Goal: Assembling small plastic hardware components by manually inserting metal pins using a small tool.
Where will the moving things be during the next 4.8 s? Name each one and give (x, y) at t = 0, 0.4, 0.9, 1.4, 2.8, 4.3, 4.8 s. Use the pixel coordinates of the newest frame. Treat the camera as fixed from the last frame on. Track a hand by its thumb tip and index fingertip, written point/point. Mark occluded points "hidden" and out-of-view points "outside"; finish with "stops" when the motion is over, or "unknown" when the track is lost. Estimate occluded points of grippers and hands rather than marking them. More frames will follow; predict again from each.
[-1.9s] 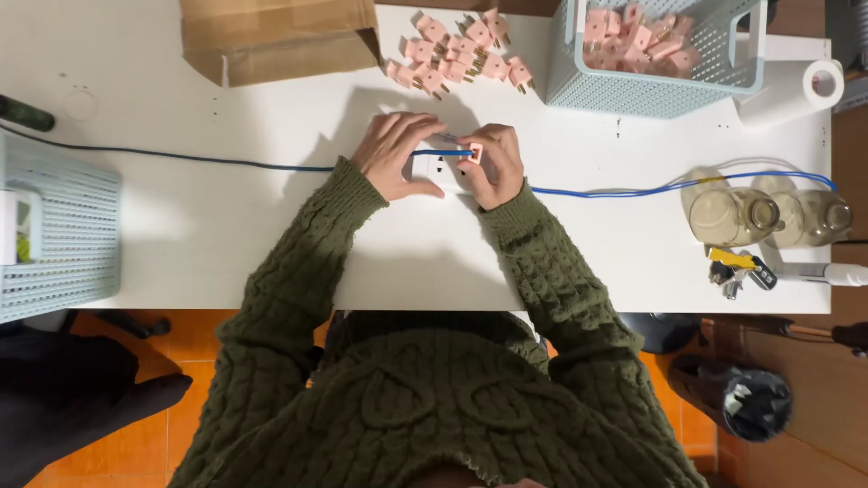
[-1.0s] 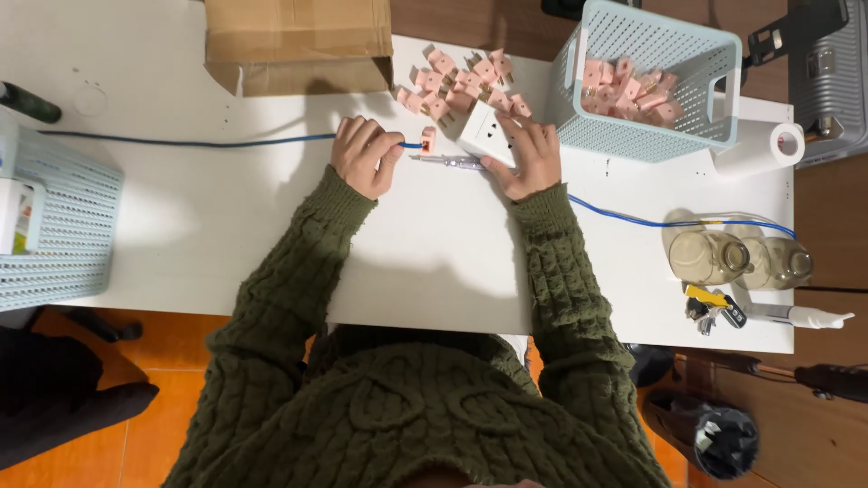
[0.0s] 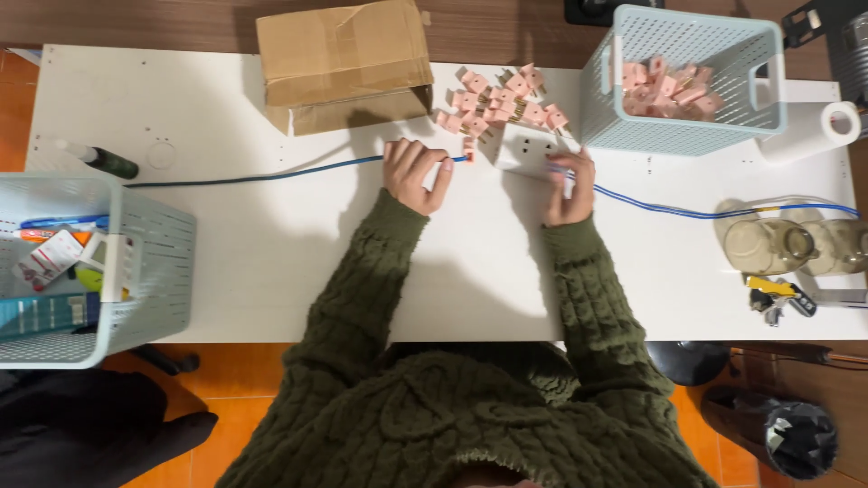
pink plug on blue cable: (469, 150) (483, 166) (498, 180) (483, 186) (479, 185) (486, 202) (488, 203)
clear-handled tester screwdriver: (549, 168) (519, 163) (529, 164) (514, 176) (514, 179) (529, 187) (517, 185)
left hand: (452, 163)/(447, 164) (463, 174)/(462, 172) (469, 182)/(465, 181) (464, 183)/(469, 171) (485, 192)/(487, 164) (495, 212)/(491, 193) (492, 211)/(489, 195)
right hand: (551, 173)/(552, 163) (512, 172)/(490, 155) (500, 175)/(506, 181) (482, 180)/(499, 185) (509, 186)/(506, 158) (517, 192)/(535, 168) (500, 192)/(527, 168)

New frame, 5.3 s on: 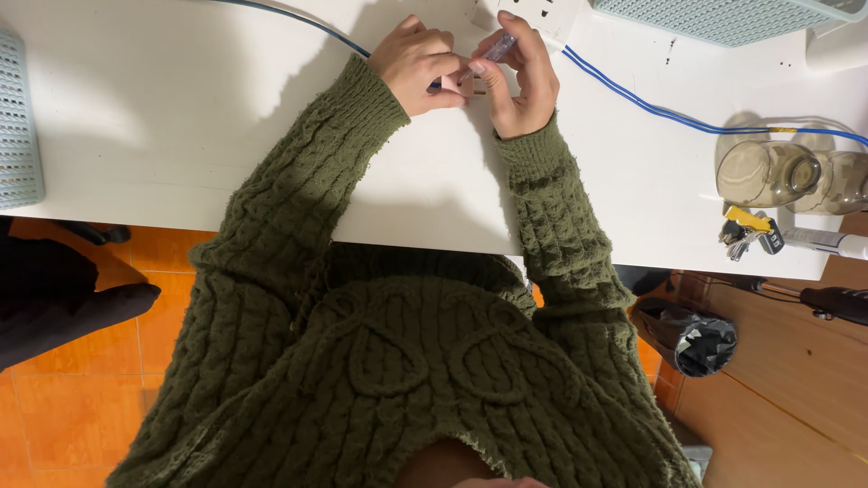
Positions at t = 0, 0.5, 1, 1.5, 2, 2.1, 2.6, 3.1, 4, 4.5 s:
clear-handled tester screwdriver: (491, 54) (489, 51) (480, 66) (478, 79) (478, 79) (481, 74) (477, 80) (473, 79) (486, 72) (556, 54)
left hand: (464, 95)/(443, 81) (465, 97)/(448, 86) (464, 109)/(444, 88) (462, 115)/(441, 94) (459, 105)/(436, 89) (465, 112)/(437, 83) (458, 106)/(449, 94) (456, 102)/(442, 87) (458, 104)/(447, 84) (463, 91)/(457, 74)
right hand: (478, 57)/(502, 19) (471, 57)/(496, 23) (464, 68)/(476, 40) (461, 88)/(468, 60) (472, 83)/(471, 55) (488, 76)/(480, 43) (469, 80)/(472, 57) (465, 83)/(465, 54) (484, 79)/(482, 39) (559, 57)/(575, 18)

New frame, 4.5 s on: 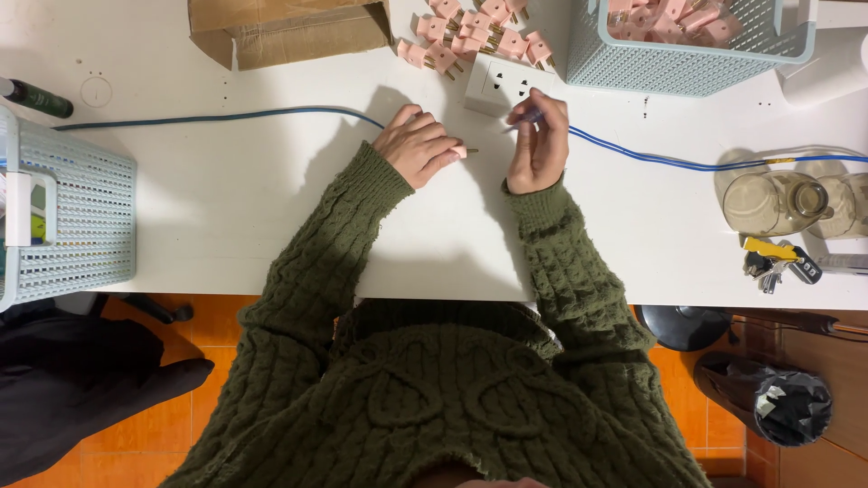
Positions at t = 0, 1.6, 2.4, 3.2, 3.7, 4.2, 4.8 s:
pink plug on blue cable: (457, 150) hidden (376, 117) (443, 162) stops
clear-handled tester screwdriver: (525, 119) (483, 167) (528, 139) (483, 169) (490, 167) (509, 128) (485, 132)
pink plug cover: hidden hidden hidden (445, 161) (453, 160) (476, 134) (458, 136)
right hand: (528, 121)/(533, 91) (448, 163)/(434, 154) (503, 123)/(497, 128) (441, 172)/(447, 150) (452, 174)/(457, 152) (494, 131)/(486, 108) (482, 134)/(487, 111)

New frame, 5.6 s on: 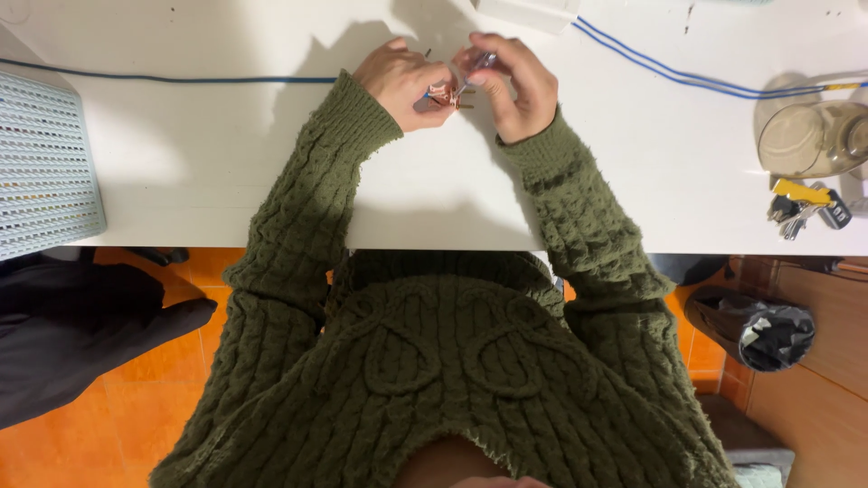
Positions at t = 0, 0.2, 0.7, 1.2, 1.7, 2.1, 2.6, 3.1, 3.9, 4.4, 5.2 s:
clear-handled tester screwdriver: (477, 66) (467, 78) (462, 83) (465, 79) (499, 61) (526, 54) (503, 69) (496, 69) (486, 72) (475, 78) (513, 52)
pink plug cover: (462, 61) (462, 61) (462, 61) (462, 61) (462, 61) (490, 60) (460, 66) stops
right hand: (478, 71)/(475, 38) (460, 81)/(461, 53) (451, 90)/(451, 60) (468, 82)/(464, 50) (459, 73)/(482, 43) (488, 61)/(503, 40) (486, 71)/(483, 38) (487, 69)/(498, 38) (492, 80)/(496, 29) (464, 89)/(479, 48) (495, 50)/(500, 14)

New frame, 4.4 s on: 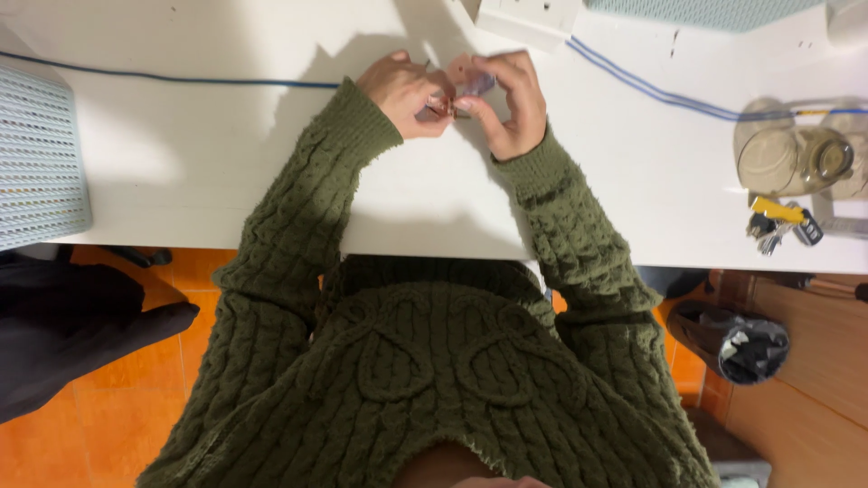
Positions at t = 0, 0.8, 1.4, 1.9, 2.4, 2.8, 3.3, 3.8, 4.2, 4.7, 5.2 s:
clear-handled tester screwdriver: (475, 87) (511, 63) (528, 76) (517, 48) (489, 71) (484, 73) (485, 77) (465, 93) stops
pink plug cover: (460, 69) (460, 69) (491, 71) (484, 79) stops
left hand: (447, 116)/(443, 109) (449, 116)/(449, 97) (430, 73)/(427, 64) (444, 77)/(445, 71) (445, 123)/(442, 101) (446, 125)/(439, 104) (449, 125)/(440, 106) (456, 115)/(444, 106) (452, 115)/(436, 105) stops
right hand: (463, 97)/(479, 58) (494, 61)/(499, 26) (500, 55)/(488, 60) (522, 52)/(512, 17) (487, 79)/(496, 37) (489, 85)/(488, 42) (493, 85)/(483, 46) (459, 97)/(458, 66) (467, 96)/(461, 70) (458, 104)/(454, 77) (453, 101)/(456, 72)

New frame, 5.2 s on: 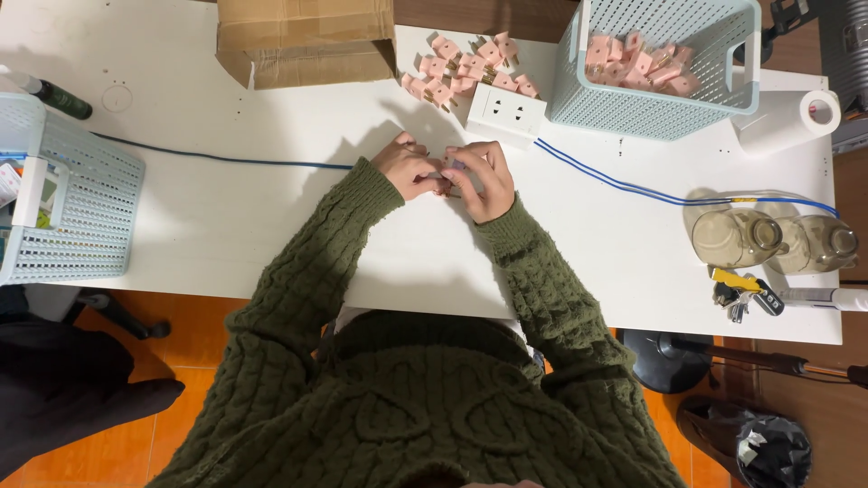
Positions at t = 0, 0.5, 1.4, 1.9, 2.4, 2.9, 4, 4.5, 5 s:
clear-handled tester screwdriver: (456, 165) (456, 168) (456, 159) (454, 162) (472, 170) (475, 184) stops
right hand: (447, 168)/(449, 146) (453, 168)/(449, 148) (453, 164)/(453, 138) (450, 166)/(450, 143) (460, 171)/(461, 160) (439, 190)/(448, 185) stops

